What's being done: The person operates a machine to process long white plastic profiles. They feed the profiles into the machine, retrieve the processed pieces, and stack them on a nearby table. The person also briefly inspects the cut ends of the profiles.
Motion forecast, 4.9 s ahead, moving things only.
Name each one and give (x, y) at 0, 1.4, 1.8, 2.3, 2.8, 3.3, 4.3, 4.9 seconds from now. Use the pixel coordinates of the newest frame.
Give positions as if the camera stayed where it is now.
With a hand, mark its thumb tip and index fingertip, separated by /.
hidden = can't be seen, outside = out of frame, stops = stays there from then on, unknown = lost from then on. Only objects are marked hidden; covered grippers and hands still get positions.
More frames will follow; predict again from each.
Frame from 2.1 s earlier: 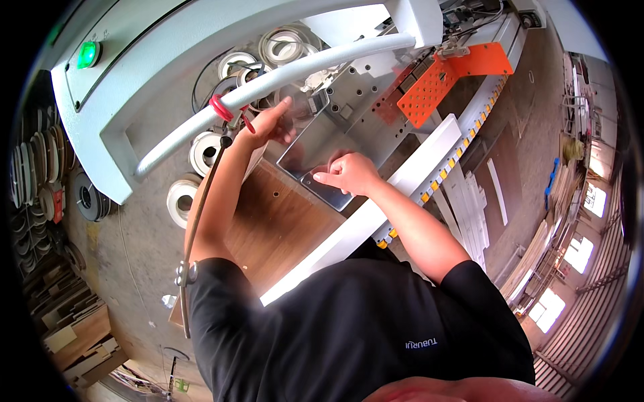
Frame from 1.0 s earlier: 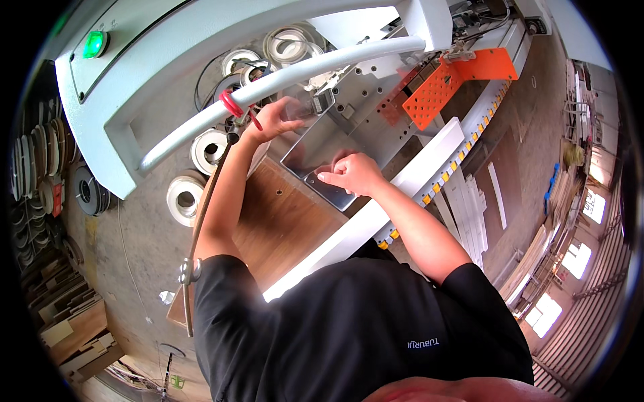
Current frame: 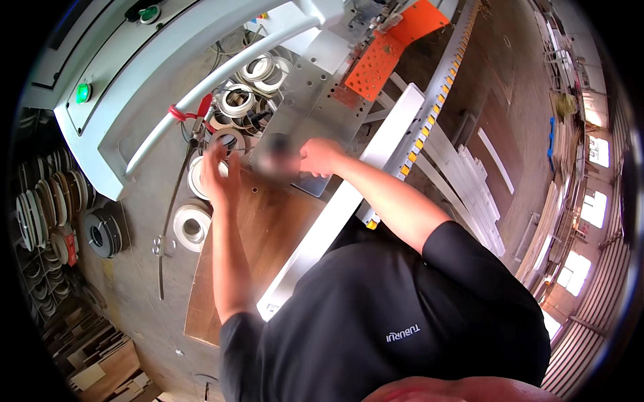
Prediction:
long white profile strip: (345, 199) (403, 215) (347, 215) (311, 196) (270, 205) (281, 185) (300, 154) (333, 106)
left hand: (235, 154)/(224, 144) (304, 264)/(310, 264) (291, 260)/(276, 248) (268, 262)/(252, 248) (253, 249)/(237, 241) (244, 277)/(230, 269) (257, 249)/(246, 242) (271, 217)/(267, 209)
right hand: (289, 169)/(311, 172) (419, 238)/(417, 212) (380, 171)/(359, 175) (331, 170)/(325, 167) (300, 148)/(304, 161) (309, 127)/(314, 141) (292, 152)/(301, 164) (283, 175)/(292, 185)

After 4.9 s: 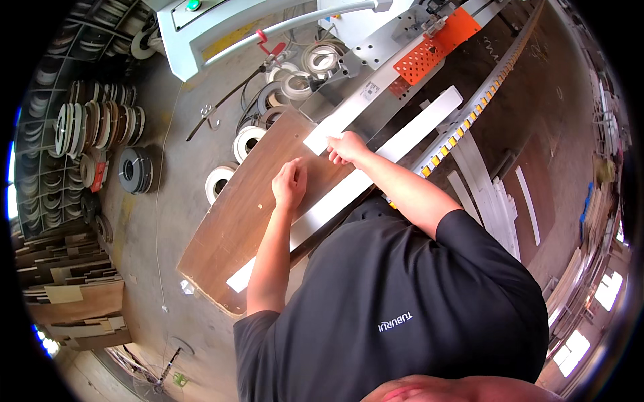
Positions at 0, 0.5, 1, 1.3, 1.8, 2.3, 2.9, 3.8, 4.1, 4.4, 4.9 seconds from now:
long white profile strip: (380, 82) (401, 64) (416, 52) hidden hidden hidden hidden hidden hidden hidden hidden
left hand: (304, 169)/(303, 161) (305, 164)/(305, 164) (305, 161)/(304, 163) (305, 161)/(304, 163) (306, 160)/(304, 161) (306, 162)/(304, 162) outside outside (370, 144)/(366, 129) (352, 198)/(345, 167) (347, 198)/(337, 174)
right hand: (325, 136)/(330, 150) (361, 102)/(364, 116) (373, 94)/(373, 103) (352, 136)/(354, 144) (390, 183)/(396, 190) (404, 199)/(396, 203) (426, 232)/(423, 237) (429, 238)/(425, 241) (426, 230)/(422, 232) (428, 236)/(425, 239) (414, 232)/(413, 234)

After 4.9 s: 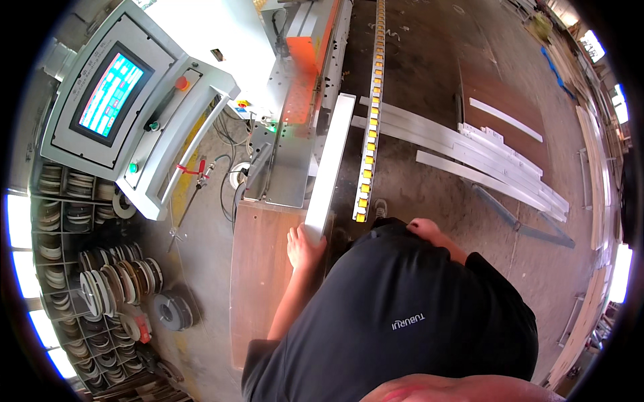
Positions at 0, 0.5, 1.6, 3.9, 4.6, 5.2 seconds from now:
left hand: (323, 238)/(302, 226) (309, 259)/(290, 253) (306, 260)/(281, 253) (349, 194)/(348, 199) (353, 195)/(352, 199) (343, 189)/(343, 195)
right hand: (409, 225)/(410, 227) (410, 231)/(412, 232) (435, 230)/(433, 231) (519, 221)/(519, 228) (514, 222)/(518, 233) (516, 218)/(514, 229)

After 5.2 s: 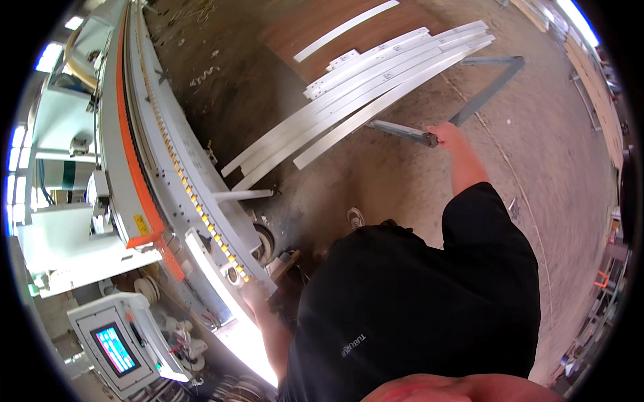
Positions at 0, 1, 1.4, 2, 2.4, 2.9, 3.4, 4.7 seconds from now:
left hand: (249, 280)/(255, 279) (254, 276)/(258, 275) (256, 277)/(259, 274) (256, 275)/(260, 274) (257, 276)/(262, 276) (256, 273)/(261, 274) (262, 276)/(265, 273) (250, 298)/(239, 301)
right hand: (426, 126)/(436, 137) (429, 124)/(435, 134) (428, 122)/(437, 131) (430, 119)/(444, 122) (429, 118)/(442, 125) (395, 186)/(400, 185) (376, 217)/(373, 212) (339, 233)/(341, 228)

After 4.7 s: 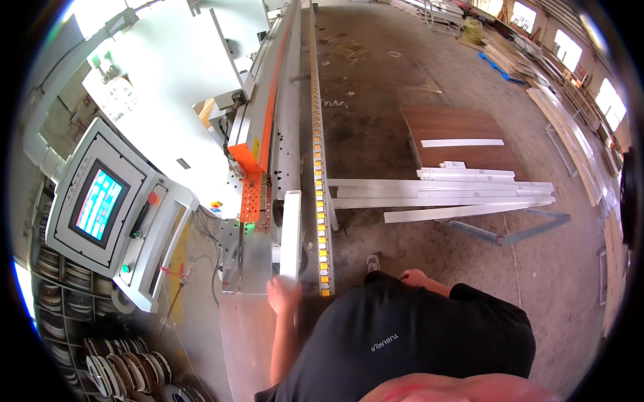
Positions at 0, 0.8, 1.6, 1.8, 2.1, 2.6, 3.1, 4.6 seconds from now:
long white profile strip: (288, 283) (288, 283) (288, 283) (288, 283) (286, 294) (298, 287) (297, 288) (253, 308)
left hand: (298, 284)/(282, 280) (298, 284)/(282, 280) (302, 309)/(279, 297) (300, 325)/(281, 313) (282, 319)/(281, 310) (285, 310)/(302, 304) (288, 312)/(301, 306) (264, 283)/(235, 278)

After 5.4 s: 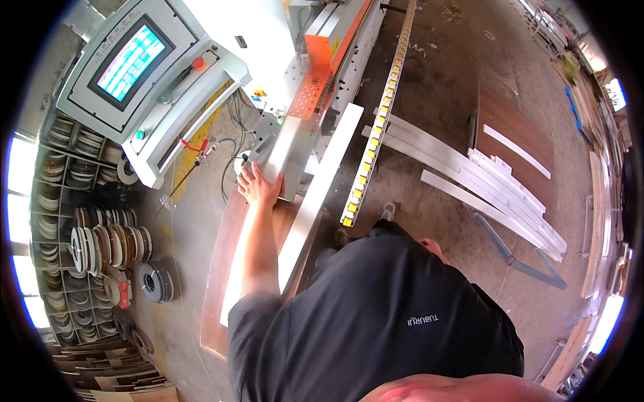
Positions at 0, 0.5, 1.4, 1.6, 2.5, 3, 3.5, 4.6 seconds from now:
long white profile strip: (259, 203) (267, 187) stops

